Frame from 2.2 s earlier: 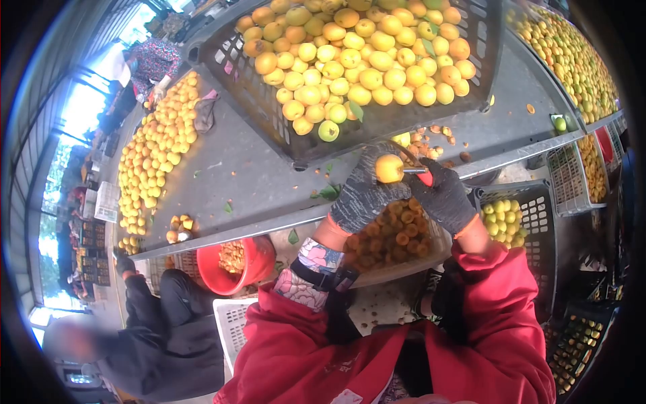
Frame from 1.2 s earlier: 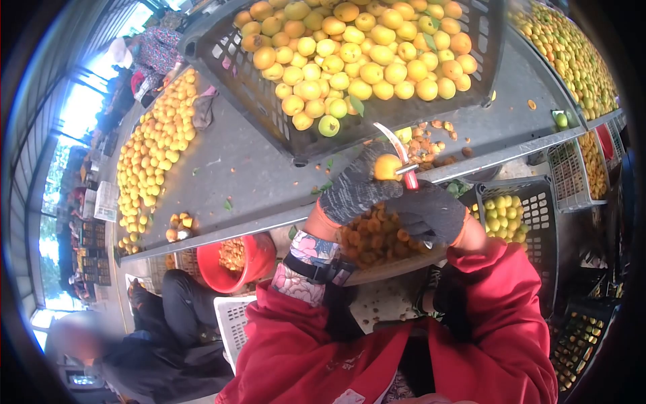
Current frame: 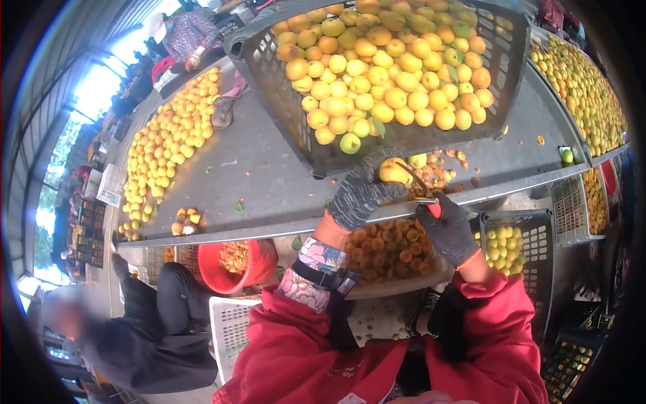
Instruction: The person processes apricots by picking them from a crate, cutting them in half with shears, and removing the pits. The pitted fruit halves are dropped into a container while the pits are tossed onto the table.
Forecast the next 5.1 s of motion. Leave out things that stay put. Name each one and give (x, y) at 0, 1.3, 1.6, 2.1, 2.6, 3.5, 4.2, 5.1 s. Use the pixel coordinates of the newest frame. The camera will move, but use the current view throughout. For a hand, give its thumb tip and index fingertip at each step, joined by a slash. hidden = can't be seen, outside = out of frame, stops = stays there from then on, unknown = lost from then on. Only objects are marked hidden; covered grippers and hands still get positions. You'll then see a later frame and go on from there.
red-handled curved knife: (429, 199) (422, 199) (422, 199) (423, 197) (421, 200) (436, 190) (451, 191) (467, 178)
orange-yellow apricot: (395, 172) (389, 171) (398, 169) (402, 168) (411, 173) (425, 194) (432, 192) (427, 183)
left hand: (405, 190)/(398, 150) (397, 178)/(399, 164) (381, 165)/(408, 171) (406, 168)/(411, 167) (404, 160)/(427, 154) (417, 178)/(425, 183) (428, 189)/(428, 168) (407, 165)/(427, 165)
right hand: (421, 210)/(429, 208) (420, 209)/(427, 203) (415, 209)/(424, 203) (422, 207)/(427, 206) (412, 210)/(422, 196) (421, 210)/(426, 178) (425, 203)/(431, 183) (456, 184)/(436, 196)

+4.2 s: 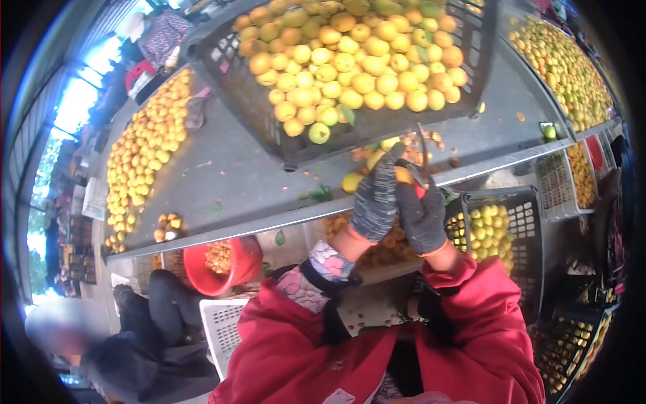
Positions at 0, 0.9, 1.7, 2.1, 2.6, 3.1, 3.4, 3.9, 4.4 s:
red-handled curved knife: (424, 174) (440, 158) (510, 172) (498, 163) (487, 165) (426, 167) (467, 140) (468, 143) (461, 147)
orange-yellow apricot: (404, 176) (398, 167) (417, 222) (415, 225) (409, 202) (389, 203) (394, 248) hidden hidden
left hand: (398, 173)/(399, 152) (375, 150)/(398, 148) (414, 214)/(421, 188) (418, 218)/(424, 186) (413, 183)/(412, 176) (391, 192)/(402, 169) (404, 233)/(421, 231) (369, 235)/(366, 227) (376, 236)/(374, 225)
right hand: (397, 187)/(403, 167) (427, 166)/(408, 179) (491, 152)/(480, 176) (477, 149)/(467, 179) (452, 154)/(444, 163) (406, 177)/(413, 159) (443, 144)/(445, 139) (446, 147)/(448, 141) (441, 153)/(445, 142)

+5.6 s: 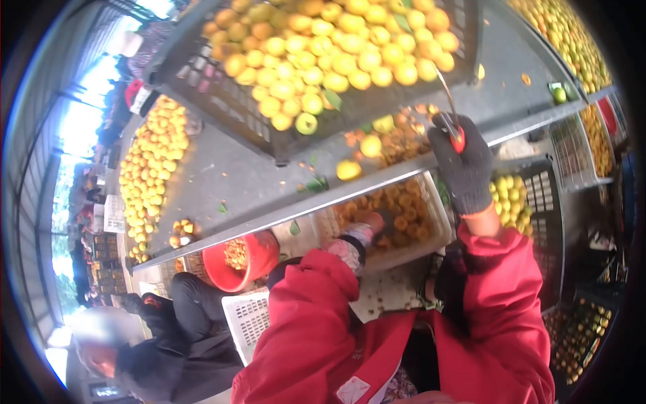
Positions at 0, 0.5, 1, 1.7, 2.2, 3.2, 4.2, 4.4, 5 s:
red-handled curved knife: (455, 127) (454, 122) (444, 126) (394, 173) (381, 165) (415, 139) (391, 172) (384, 177) (378, 178)
yellow apricot: (348, 170) (347, 160) (345, 150) (367, 173) (362, 168) (350, 155) (341, 145) stops
left hand: (391, 227)/(388, 222) (374, 169)/(356, 159) (362, 160)/(343, 142) (382, 195)/(371, 154) (372, 186)/(367, 152) (370, 174)/(353, 138) (347, 161)/(342, 134) (340, 164)/(340, 146) (333, 152)/(356, 140)
right hand: (436, 131)/(443, 117) (436, 131)/(444, 118) (428, 138)/(434, 123) (386, 188)/(390, 176) (383, 182)/(388, 169) (402, 168)/(405, 168) (384, 189)/(393, 182) (386, 195)/(388, 188) (382, 198)/(384, 183)

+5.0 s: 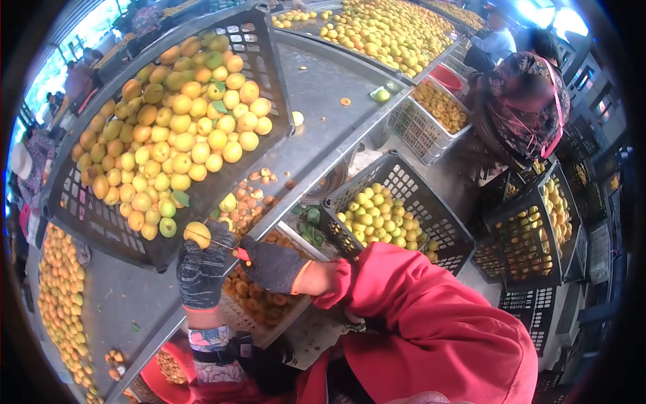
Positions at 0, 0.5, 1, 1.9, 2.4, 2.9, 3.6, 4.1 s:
red-handled curved knife: (234, 250) (240, 252) (239, 251) (239, 250) (233, 240) (240, 236) (240, 231) (234, 248)
yellow apricot: (197, 235) (205, 237) (208, 239) (216, 234) (215, 252) (224, 246) (222, 243) (226, 252)
left hand: (191, 245)/(205, 228) (201, 243)/(202, 226) (212, 243)/(210, 227) (220, 243)/(219, 227) (203, 253)/(210, 229) (216, 247)/(205, 223) (204, 236)/(213, 220) (224, 252)/(213, 230)
right hand: (245, 265)/(241, 252) (242, 263)/(242, 254) (238, 264)/(241, 251) (237, 265)/(240, 253) (224, 268)/(218, 233) (228, 262)/(225, 242) (228, 257)/(220, 231) (228, 269)/(214, 235)

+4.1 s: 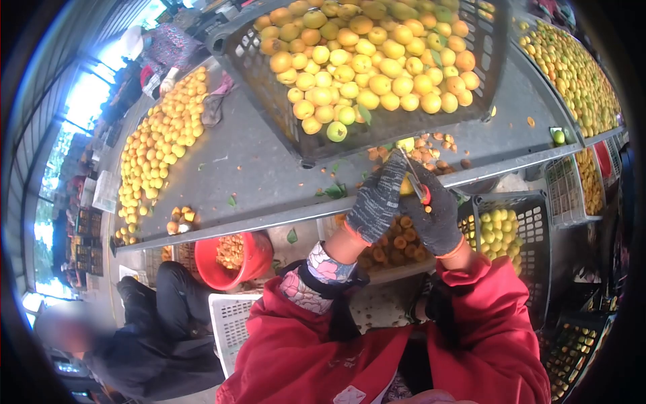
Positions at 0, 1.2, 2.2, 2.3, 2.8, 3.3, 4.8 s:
red-handled curved knife: (420, 186) (444, 150) (485, 147) (487, 146) (496, 149) (503, 167) (486, 168)
yellow apricot: (406, 185) (403, 166) (389, 225) (388, 226) (408, 219) (428, 212) (418, 207)
left hand: (399, 184)/(404, 158) (401, 177)/(393, 150) (393, 221)/(381, 218) (390, 222)/(379, 218) (411, 230)/(406, 219) (429, 228)/(435, 213) (423, 217)/(418, 189)
right hand: (401, 201)/(409, 163) (440, 151)/(424, 168) (463, 151)/(452, 150) (465, 150)/(455, 149) (480, 146)/(466, 140) (481, 155)/(472, 170) (449, 162)/(449, 175)

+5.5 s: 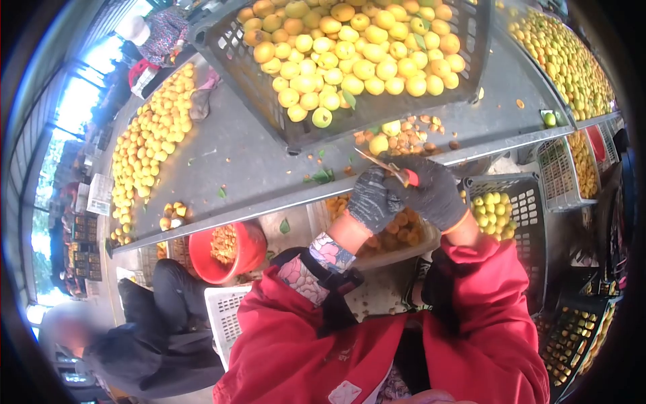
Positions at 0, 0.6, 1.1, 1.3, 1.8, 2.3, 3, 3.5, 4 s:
red-handled curved knife: (400, 174) (451, 127) (455, 129) (449, 130) (456, 129) (450, 137) (472, 154) (466, 154) (477, 142)
green apricot: (322, 117) (322, 117) (322, 117) (322, 117) (371, 127) (446, 150) hidden hidden hidden
yellow-green apricot: (330, 101) (330, 101) (330, 101) (330, 101) (332, 100) (441, 114) hidden hidden hidden
left hand: (403, 190)/(405, 177) (394, 214)/(390, 203) (387, 187)/(385, 170) (337, 119)/(314, 93) (340, 112)/(326, 88) (447, 156)/(453, 131) (335, 124)/(308, 103) (343, 121)/(320, 98) (296, 133)/(261, 122)
right hand: (393, 183)/(397, 164) (431, 133)/(435, 122) (439, 136)/(443, 126) (433, 137)/(436, 129) (443, 131)/(447, 128) (439, 132)/(433, 138) (450, 156)/(450, 161) (445, 156)/(445, 162) (460, 138)/(457, 140)

